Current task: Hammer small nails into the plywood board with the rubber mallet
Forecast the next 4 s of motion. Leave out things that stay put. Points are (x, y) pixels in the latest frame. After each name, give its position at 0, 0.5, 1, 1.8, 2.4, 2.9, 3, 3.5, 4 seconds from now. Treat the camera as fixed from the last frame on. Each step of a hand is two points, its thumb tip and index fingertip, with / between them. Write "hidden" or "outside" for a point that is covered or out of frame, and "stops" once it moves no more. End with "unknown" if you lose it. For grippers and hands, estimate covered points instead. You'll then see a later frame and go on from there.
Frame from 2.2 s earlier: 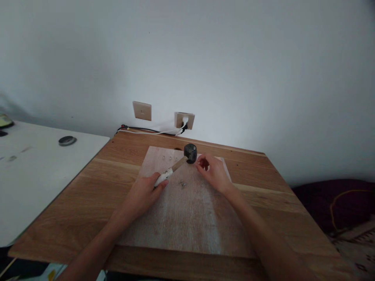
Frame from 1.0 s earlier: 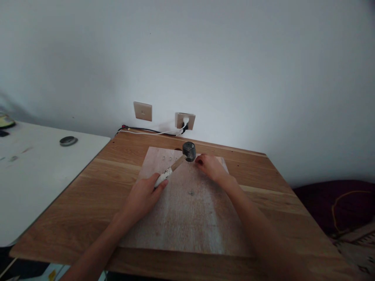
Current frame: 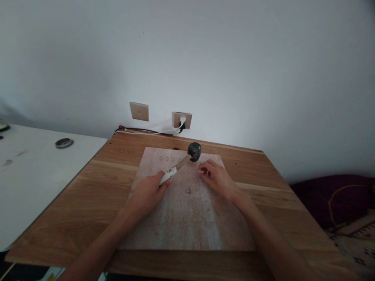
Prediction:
black rubber mallet with white handle: (180, 165) (179, 165) (179, 164) (188, 163) (184, 163) (185, 163) (185, 163) (185, 163) (197, 164)
left hand: (168, 180)/(163, 183) (167, 180)/(163, 184) (166, 180)/(162, 184) (175, 178)/(171, 178) (173, 177)/(169, 178) (172, 177)/(169, 179) (172, 177)/(169, 179) (173, 177)/(170, 180) (183, 177)/(179, 178)
right hand: (201, 174)/(197, 173) (191, 188)/(184, 191) (202, 162)/(198, 162) (209, 168)/(209, 162) (195, 179)/(193, 181) (212, 165)/(206, 163) (212, 165)/(206, 163) (210, 164)/(204, 159) (208, 165)/(209, 158)

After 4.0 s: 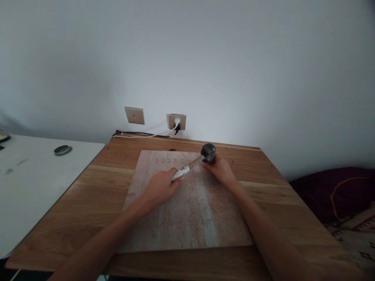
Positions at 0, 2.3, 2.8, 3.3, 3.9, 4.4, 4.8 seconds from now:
black rubber mallet with white handle: (192, 164) (194, 187) stops
right hand: (204, 165)/(206, 157) (220, 163)/(220, 162) stops

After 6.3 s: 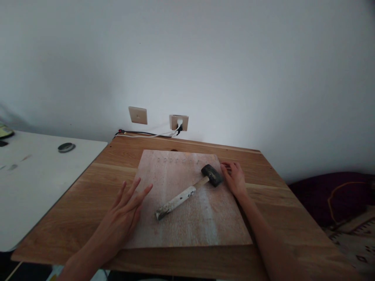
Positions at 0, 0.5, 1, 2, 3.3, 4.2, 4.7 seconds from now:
plywood board: (181, 194) (183, 194) (194, 194) (238, 196) (251, 196) (191, 186) (189, 186)
left hand: (138, 206)/(152, 189) (140, 214)/(144, 196) (155, 212)/(157, 196) (210, 216)/(207, 198) (232, 218)/(228, 199) (165, 191)/(160, 185) (171, 144)/(172, 142)
right hand: (223, 164)/(221, 165) (225, 208)/(221, 200) (236, 209)/(232, 204) (285, 216)/(281, 211) (300, 221)/(298, 213) (235, 215)/(233, 203) (225, 144)/(223, 143)

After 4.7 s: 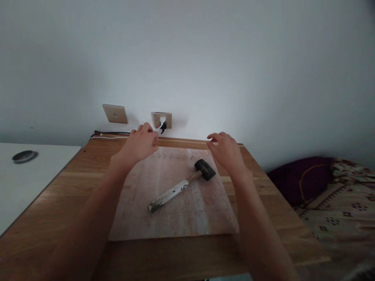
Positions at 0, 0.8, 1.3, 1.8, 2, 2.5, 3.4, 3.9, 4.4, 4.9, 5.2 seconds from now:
bunch of small metal nails: (172, 156) (172, 156) (172, 156) (172, 156) (172, 156) (172, 156) (172, 156) (172, 156) (172, 156) (160, 149) (160, 150)
left hand: (154, 145)/(155, 143) (151, 156)/(155, 154) (149, 155)/(153, 156) (150, 153)/(152, 156) (150, 153)/(152, 155) (154, 150)/(156, 151) (158, 154)/(159, 158) (158, 155)/(160, 158) (161, 152)/(161, 154) (164, 143)/(163, 144) (165, 139)/(161, 147)
right hand: (209, 142)/(207, 140) (202, 159)/(205, 152) (201, 147)/(201, 149) (197, 156)/(200, 155) (199, 157)/(200, 154) (197, 150)/(195, 146) (194, 156)/(190, 157) (189, 155)/(186, 156) (187, 157)/(183, 158) (187, 133)/(188, 135) (188, 132)/(190, 138)

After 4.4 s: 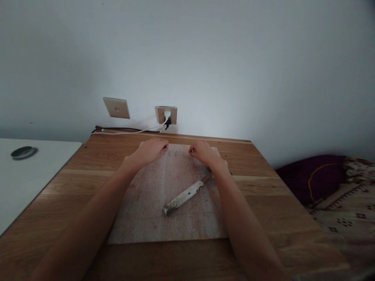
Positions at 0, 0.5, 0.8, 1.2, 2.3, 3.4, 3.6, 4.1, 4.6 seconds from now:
bunch of small metal nails: (176, 154) (164, 145) (164, 147) (163, 146) (162, 145) (168, 142) (175, 152) (182, 167) (182, 169)
left hand: (166, 148)/(165, 151) (168, 139)/(168, 140) (170, 135)/(165, 144) (171, 142)/(172, 145) (165, 135)/(162, 139) (169, 131)/(171, 133) (177, 142)/(176, 145) (179, 173)/(180, 174) (177, 172)/(181, 175)
right hand: (193, 154)/(189, 155) (194, 128)/(195, 131) (194, 127)/(198, 134) (181, 153)/(183, 153) (179, 146)/(178, 148) (187, 121)/(185, 123) (193, 118)/(191, 120) (186, 125)/(186, 125) (183, 129)/(184, 127)

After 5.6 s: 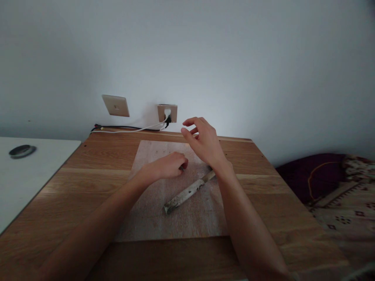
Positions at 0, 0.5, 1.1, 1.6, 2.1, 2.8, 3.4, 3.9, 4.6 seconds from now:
plywood board: (179, 184) (179, 184) (179, 184) (179, 184) (179, 184) (179, 184) (180, 185) (182, 185) (122, 182)
left hand: (178, 171)/(182, 174) (176, 172)/(183, 174) (178, 171)/(182, 174) (178, 171)/(181, 174) (178, 170)/(181, 173) (174, 163)/(176, 162) (168, 234)/(171, 199) (158, 240)/(155, 200) (68, 218)/(91, 206)
right hand: (182, 129)/(182, 127) (182, 130)/(182, 128) (181, 132)/(181, 129) (182, 132)/(181, 129) (181, 133)/(180, 130) (186, 129)/(186, 126) (205, 154)/(201, 158) (225, 229)/(225, 207) (160, 227)/(164, 203)

